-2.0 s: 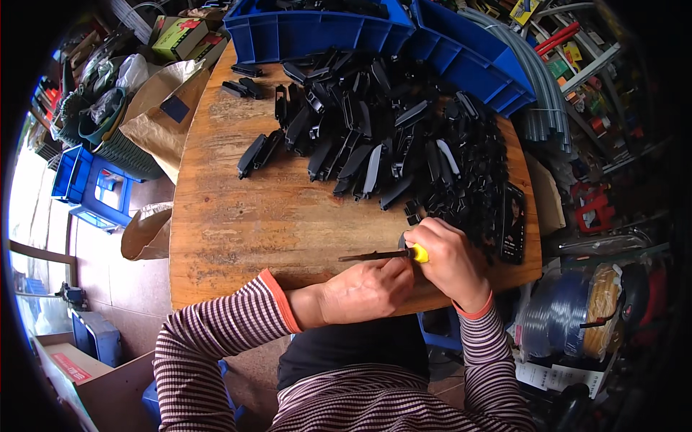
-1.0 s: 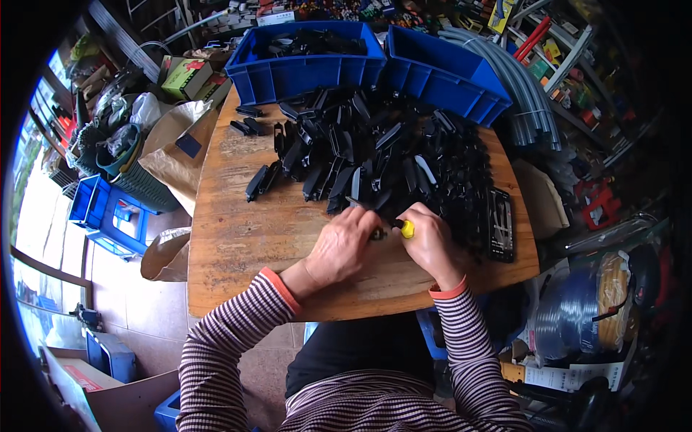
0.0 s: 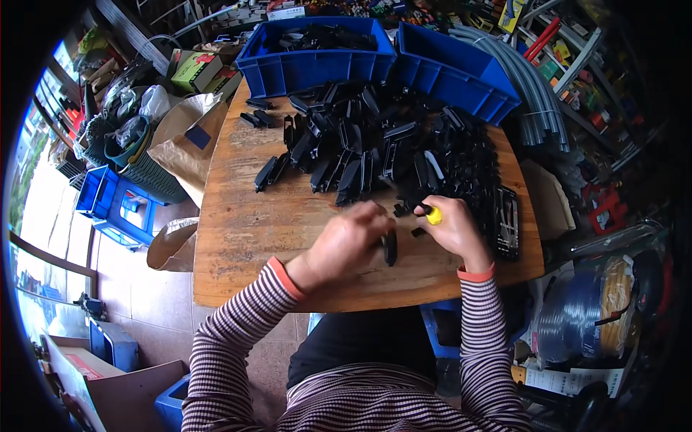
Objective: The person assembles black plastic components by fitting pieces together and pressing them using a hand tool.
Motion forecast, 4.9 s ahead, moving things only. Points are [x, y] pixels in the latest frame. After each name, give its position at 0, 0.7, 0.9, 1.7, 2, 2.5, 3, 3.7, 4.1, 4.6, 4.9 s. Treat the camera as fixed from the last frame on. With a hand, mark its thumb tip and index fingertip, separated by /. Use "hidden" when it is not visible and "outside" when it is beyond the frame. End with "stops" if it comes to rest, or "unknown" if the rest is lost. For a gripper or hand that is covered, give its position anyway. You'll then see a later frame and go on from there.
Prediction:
small hammer with yellow handle: [424, 206] [399, 224] [388, 233] [438, 194] [407, 228] [444, 210] [437, 207] [407, 228] [400, 233] [474, 188] [418, 224]
oblong black plastic component: [389, 246] [398, 237] [399, 235] [396, 231] hidden hidden hidden hidden hidden hidden hidden
oblong black plastic component: [349, 176] [349, 176] [349, 176] [349, 176] [349, 177] [385, 219] [392, 227] [402, 238] [399, 244] [399, 235] [318, 182]
left hand: [382, 245]/[393, 228] [394, 278]/[400, 267] [391, 282]/[401, 269] [393, 269]/[406, 257] [352, 200]/[350, 180] [376, 231]/[381, 220] [404, 266]/[415, 256] [400, 278]/[406, 270] [396, 287]/[405, 277] [399, 274]/[420, 261] [325, 189]/[335, 172]
right hand: [417, 223]/[422, 213] [410, 233]/[413, 223] [409, 236]/[411, 228] [427, 207]/[430, 205] [423, 237]/[418, 227] [433, 226]/[435, 217] [426, 226]/[432, 222] [412, 234]/[416, 227] [412, 233]/[412, 225] [437, 207]/[445, 205] [423, 232]/[430, 224]

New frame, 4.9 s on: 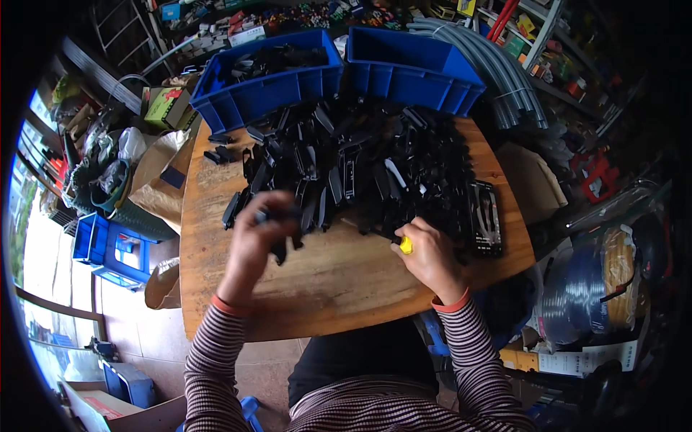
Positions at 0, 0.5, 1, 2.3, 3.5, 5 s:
small hammer with yellow handle: [389, 238] [385, 235] [369, 256] [392, 249] [374, 270] [389, 225]
oblong black plastic component: hidden hidden hidden [381, 261] [381, 269] [339, 232]
left hand: [285, 222]/[292, 203] [263, 63]/[268, 54] [283, 172]/[291, 151] [369, 307]/[386, 283] [374, 313]/[389, 289] [331, 232]/[332, 210]
right hand: [396, 246]/[401, 236] [402, 244]/[405, 236] [392, 261]/[393, 252] [391, 259]/[391, 248] [389, 274]/[387, 262] [404, 237]/[406, 231]

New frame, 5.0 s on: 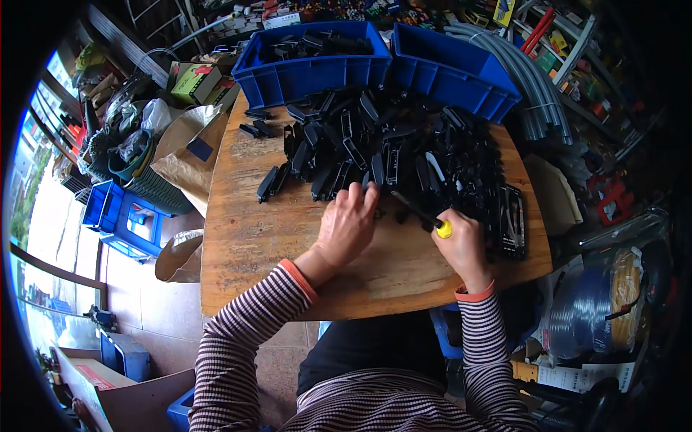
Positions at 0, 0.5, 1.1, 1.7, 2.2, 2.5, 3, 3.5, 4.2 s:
small hammer with yellow handle: [424, 215] [411, 219] [418, 216] [409, 242] [395, 261] [411, 251] [455, 211] [471, 209] [461, 212]
oblong black plastic component: [377, 215] [403, 280] [407, 295] [410, 296] [410, 299] [409, 299] [409, 299] [404, 284] hidden
oblong black plastic component: [367, 183] [406, 247] [411, 247] [408, 250] [408, 251] [409, 250] [409, 249] hidden hidden
left hand: [369, 215]/[373, 193] [391, 281]/[401, 262] [395, 292]/[419, 271] [401, 294]/[416, 274] [397, 298]/[416, 276] [399, 296]/[417, 275] [396, 295]/[416, 273] [401, 270]/[421, 258] [340, 202]/[337, 185]
right hand: [437, 228]/[440, 222] [427, 229]/[433, 223] [425, 231]/[434, 223] [421, 246]/[419, 237] [421, 250]/[418, 243] [421, 249]/[421, 240] [427, 231]/[433, 225] [456, 221]/[461, 214] [458, 233]/[466, 230]

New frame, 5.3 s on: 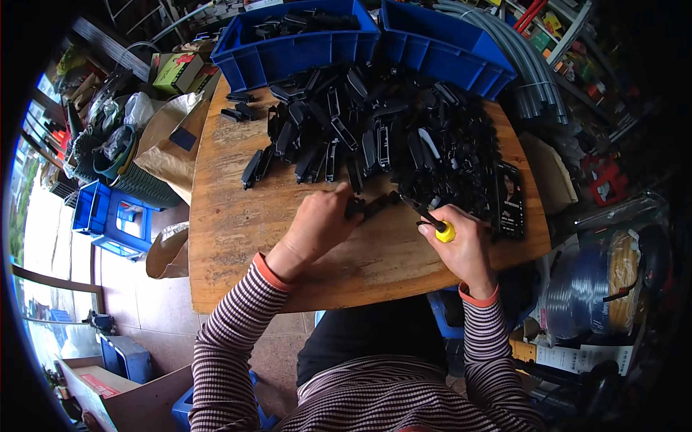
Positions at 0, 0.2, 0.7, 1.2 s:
small hammer with yellow handle: [427, 216] [422, 214] [409, 202] [399, 216]
oblong black plastic component: [378, 204] [376, 205] [397, 220] [402, 227]
left hand: [357, 215]/[349, 203] [358, 217]/[352, 202] [370, 252]/[392, 233] [389, 268]/[410, 248]
right hand: [424, 226]/[432, 222] [420, 225]/[428, 219] [412, 213]/[417, 204] [410, 217]/[417, 210]

